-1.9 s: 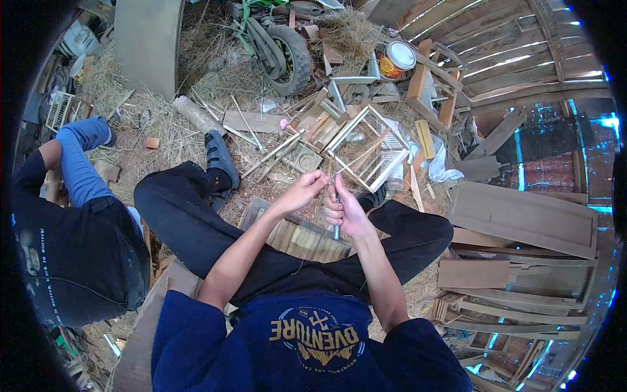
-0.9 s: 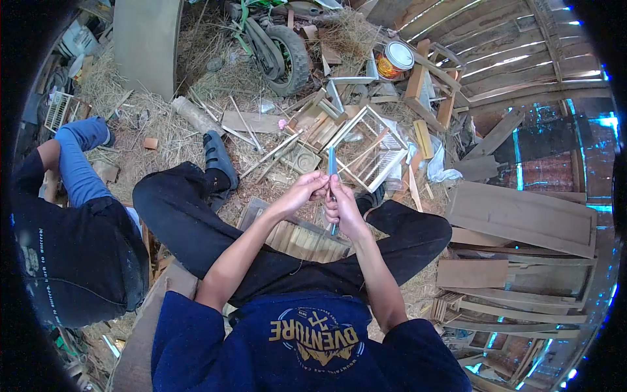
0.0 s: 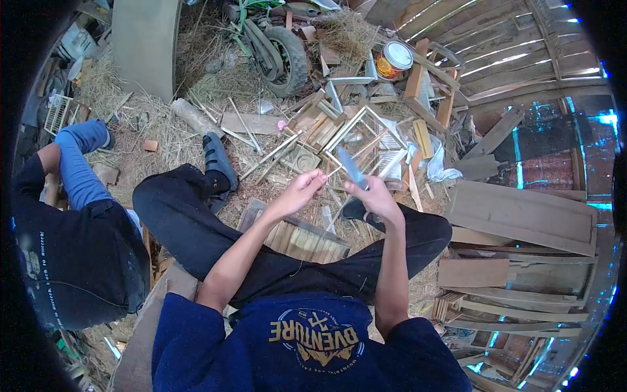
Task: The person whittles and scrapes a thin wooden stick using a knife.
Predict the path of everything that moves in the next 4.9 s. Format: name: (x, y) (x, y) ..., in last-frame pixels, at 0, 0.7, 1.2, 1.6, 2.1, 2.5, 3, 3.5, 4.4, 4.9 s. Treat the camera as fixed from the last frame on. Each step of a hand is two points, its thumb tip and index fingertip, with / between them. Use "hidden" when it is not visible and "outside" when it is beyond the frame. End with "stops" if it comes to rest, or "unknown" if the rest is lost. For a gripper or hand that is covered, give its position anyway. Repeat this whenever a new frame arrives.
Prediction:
knife with steel blade: (359, 179) (354, 173) (361, 164) (361, 168) (371, 166) (339, 175) (363, 170) (350, 172) (368, 171) (347, 175)
left hand: (325, 178)/(323, 189) (335, 189)/(331, 198) (328, 184)/(338, 178) (326, 186)/(334, 175) (329, 191)/(335, 180) (326, 186)/(332, 182) (328, 190)/(337, 179) (327, 189)/(333, 182) stops
right hand: (343, 184)/(350, 185) (344, 171)/(341, 178) (363, 161)/(354, 170) (367, 169)/(362, 172) (372, 167)/(364, 173) (347, 176)/(344, 179) (362, 171)/(355, 182) (354, 174)/(348, 181) (368, 171)/(361, 183) (355, 174)/(350, 185)

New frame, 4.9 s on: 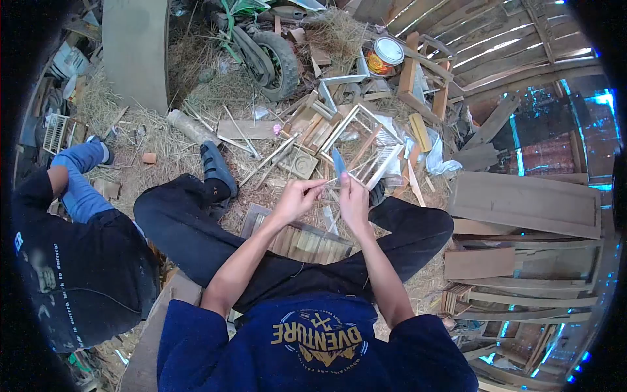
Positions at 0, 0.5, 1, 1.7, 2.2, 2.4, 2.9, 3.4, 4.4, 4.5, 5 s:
knife with steel blade: (342, 173) (338, 175) (351, 169) (332, 174) (359, 161) (355, 165) (376, 156) (373, 157) (370, 160) (359, 165) (353, 167)
left hand: (319, 188)/(325, 180) (323, 185)/(329, 180) (327, 187)/(332, 182) (320, 182)/(326, 177) (326, 191)/(330, 182) (321, 186)/(325, 176) (324, 189)/(325, 187) (328, 188)/(330, 185) (329, 189)/(338, 178) stops
right hand: (349, 172)/(346, 183) (343, 174)/(338, 183) (352, 169)/(347, 182) (338, 172)/(338, 181) (361, 159)/(357, 174) (356, 163)/(352, 182) (381, 154)/(367, 168) (376, 158)/(368, 162) (370, 161)/(365, 170) (363, 164)/(361, 176) (358, 167)/(356, 182)

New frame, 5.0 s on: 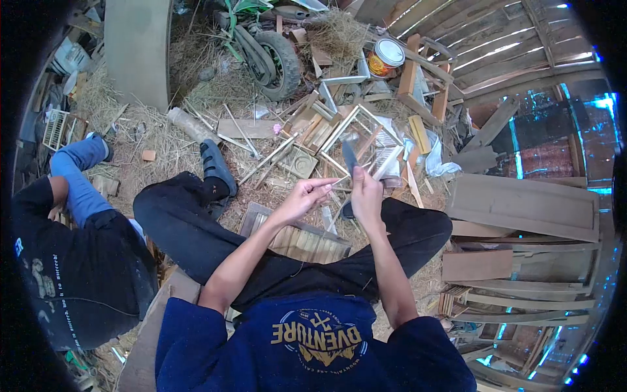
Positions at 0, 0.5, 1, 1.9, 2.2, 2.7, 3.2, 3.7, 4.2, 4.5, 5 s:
knife with steel blade: (354, 168) (360, 167) (363, 165) (365, 166) (374, 160) (368, 162) (362, 167) (363, 165) (362, 163) stops
right hand: (358, 167)/(356, 182) (365, 167)/(359, 180) (369, 164)/(362, 180) (369, 166)/(364, 178) (379, 159)/(370, 174) (373, 160)/(364, 179) (370, 164)/(364, 183) (368, 164)/(361, 175) (365, 163)/(359, 173) (363, 162)/(358, 172) (361, 159)/(355, 168)

